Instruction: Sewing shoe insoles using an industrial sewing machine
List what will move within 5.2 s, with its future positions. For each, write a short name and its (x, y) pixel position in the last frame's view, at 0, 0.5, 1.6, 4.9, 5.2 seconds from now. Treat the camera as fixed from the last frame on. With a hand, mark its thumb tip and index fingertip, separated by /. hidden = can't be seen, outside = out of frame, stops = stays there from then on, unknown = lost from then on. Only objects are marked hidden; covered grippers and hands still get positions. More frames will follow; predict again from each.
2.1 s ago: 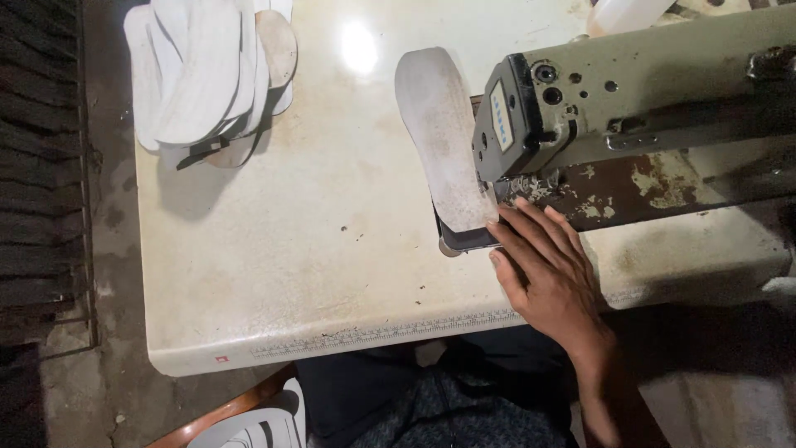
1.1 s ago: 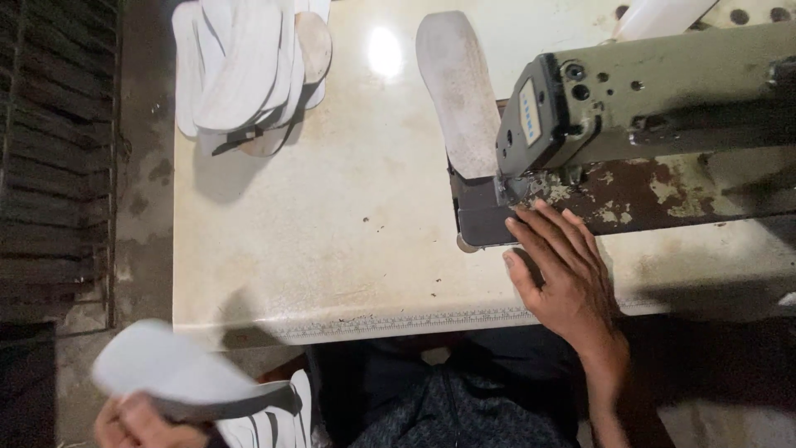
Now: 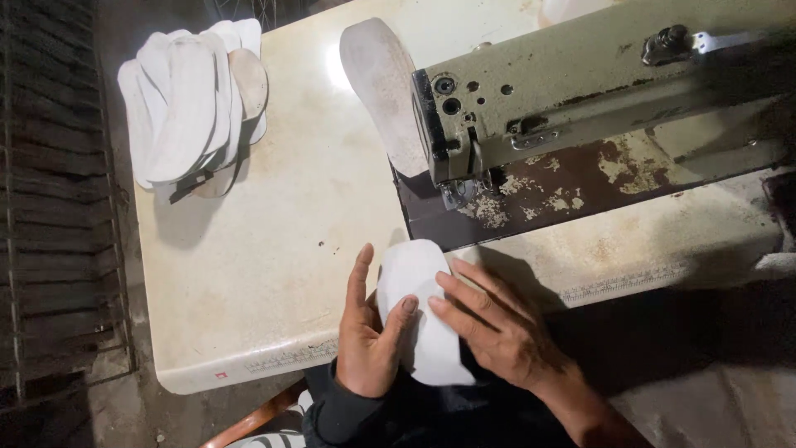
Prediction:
white insole: (423, 311) (431, 318) (467, 276) (395, 182) (391, 177)
left hand: (409, 302)/(368, 250) (419, 365)/(408, 288) (426, 275)/(441, 247) unknown
right hand: (461, 317)/(432, 301) (439, 324)/(420, 296) (486, 309)/(472, 255) (470, 258)/(447, 238) (463, 256)/(446, 234)

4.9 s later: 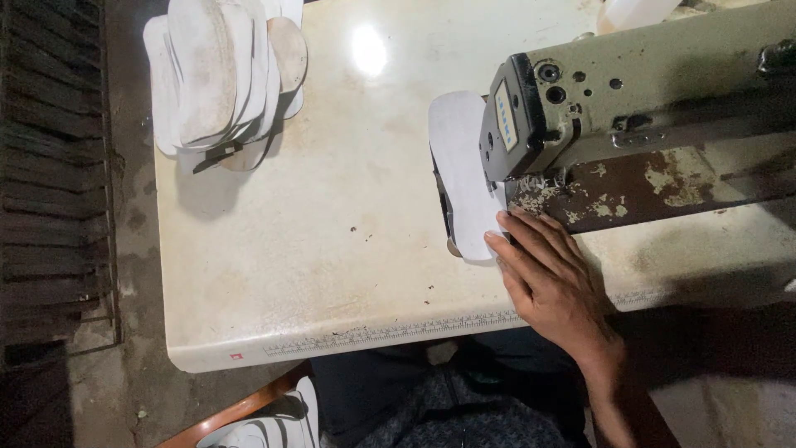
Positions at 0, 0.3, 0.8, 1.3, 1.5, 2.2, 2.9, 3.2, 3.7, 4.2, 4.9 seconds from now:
white insole: (466, 175) (466, 170) (468, 157) (518, 110) (518, 110) (518, 110) (518, 110) (518, 110) (473, 75) (428, 86) outside
white insole: hidden hidden (211, 401) (435, 324) (482, 325) (517, 288) (512, 292) (509, 284) (507, 267) (498, 250) (487, 231)
right hand: (507, 260)/(489, 238) (503, 258)/(489, 234) (501, 261)/(489, 237) (497, 274)/(498, 241) (516, 282)/(484, 266) (532, 269)/(504, 249) (531, 276)/(506, 254) (525, 294)/(511, 249) (541, 268)/(506, 243) (522, 276)/(488, 250) (529, 281)/(492, 246)

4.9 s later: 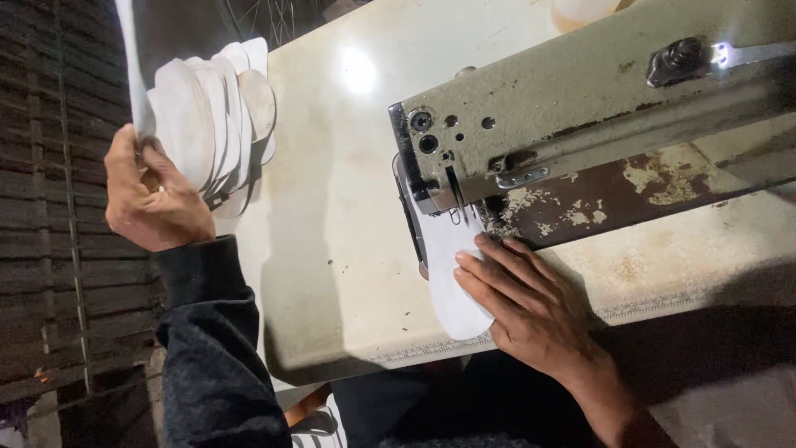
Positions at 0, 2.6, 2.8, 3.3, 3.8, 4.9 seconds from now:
white insole: (134, 72) (204, 107) stops
white insole: (450, 255) (417, 145) (417, 145) (417, 145) (417, 145) (403, 97)
white insole: hidden outside (266, 389) (473, 351) (477, 326) (483, 281)
left hand: (148, 143)/(135, 130) outside (233, 388)/(223, 378) (429, 309)/(413, 265) (461, 342)/(463, 298) (410, 166)/(395, 155)
right hand: (506, 302)/(456, 271) (469, 285)/(458, 264) (463, 291)/(455, 266) (493, 301)/(467, 284) (498, 298)/(478, 258) (504, 294)/(486, 265)

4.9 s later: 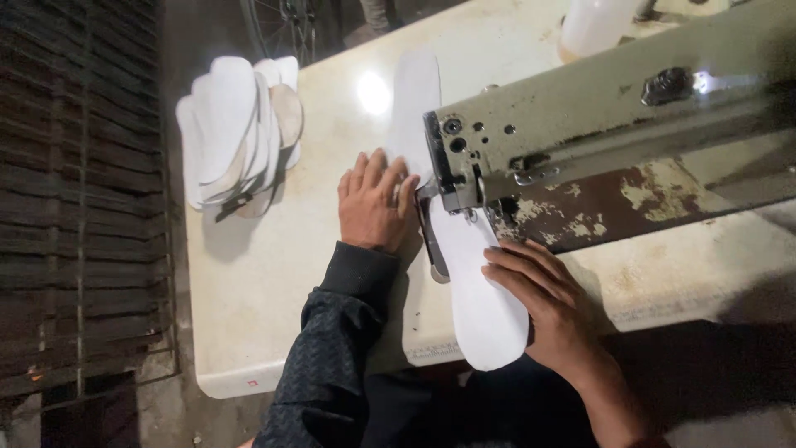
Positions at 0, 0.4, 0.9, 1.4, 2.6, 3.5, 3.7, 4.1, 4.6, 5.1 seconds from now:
white insole: (414, 118) (386, 134) (382, 134) (227, 134) stops
white insole: (480, 281) (468, 262) (464, 244) (459, 236) (425, 206) (418, 155) stops
white insole: hidden hidden hidden hidden hidden outside (166, 378) (402, 316) (467, 314) (472, 294)
left hand: (417, 180)/(403, 171) (372, 178)/(353, 159) (357, 178)/(362, 161) (206, 179)/(189, 163) outside outside (207, 425)/(201, 435) (399, 398)/(401, 377) (433, 312)/(442, 274) (442, 293)/(452, 256)
right hand: (499, 298)/(484, 270) (508, 289)/(470, 269) (511, 304)/(469, 269) (498, 283)/(469, 263) (485, 275)/(473, 264) (480, 277)/(464, 261) (474, 284)/(462, 261) (447, 314)/(422, 291) (510, 307)/(456, 290) (487, 308)/(467, 257)

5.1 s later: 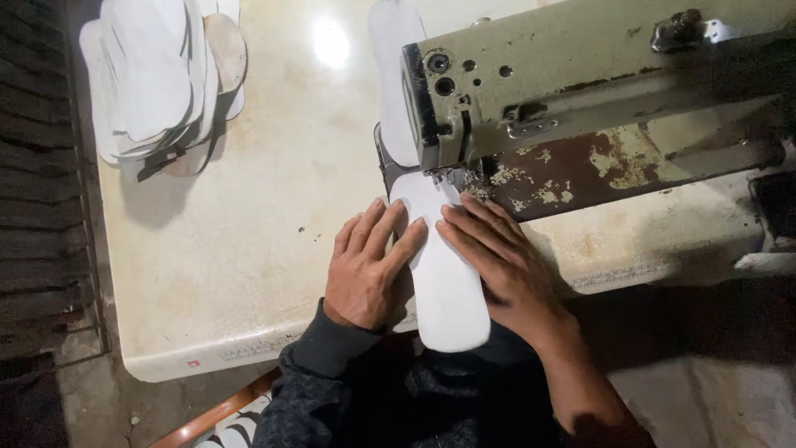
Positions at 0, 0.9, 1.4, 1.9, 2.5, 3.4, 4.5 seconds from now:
white insole: (396, 82) (314, 55) (293, 34) outside (146, 52) stops
white insole: (442, 263) (428, 227) (421, 207) (423, 203) (405, 170) (396, 132) (357, 152)
left hand: (409, 262)/(422, 222) (336, 117)/(309, 105) (277, 103)/(279, 101) (16, 75)/(20, 77) (380, 199)/(377, 148) (418, 215)/(409, 147) (411, 211)/(378, 166)
right hand: (457, 277)/(438, 223) (457, 261)/(442, 220) (465, 269)/(429, 238) (424, 286)/(433, 230) (438, 246)/(441, 225) (439, 248)/(442, 217) (440, 247)/(447, 219)

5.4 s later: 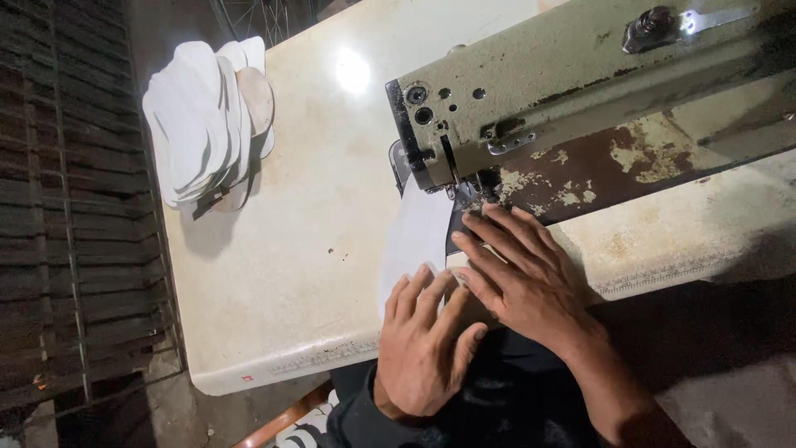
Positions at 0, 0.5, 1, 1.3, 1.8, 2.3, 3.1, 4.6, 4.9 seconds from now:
white insole: (415, 243) (423, 243) (418, 232) (423, 234) (479, 301) (475, 284) (459, 258) (441, 200) (439, 189)
white insole: hidden hidden hidden hidden hidden hidden hidden (362, 346) (420, 329)
left hand: (480, 325)/(466, 287) (470, 325)/(440, 274) (412, 310)/(413, 269) (417, 312)/(425, 287) (468, 358)/(460, 321) (435, 319)/(457, 285) outside (350, 415)/(354, 376) (411, 381)/(417, 368)
right hand: (463, 266)/(456, 237) (464, 271)/(449, 247) (464, 268)/(451, 242) (467, 266)/(452, 235) (486, 268)/(466, 247) (483, 277)/(464, 243) (480, 280)/(462, 266) (488, 268)/(464, 244) (479, 263)/(466, 242)

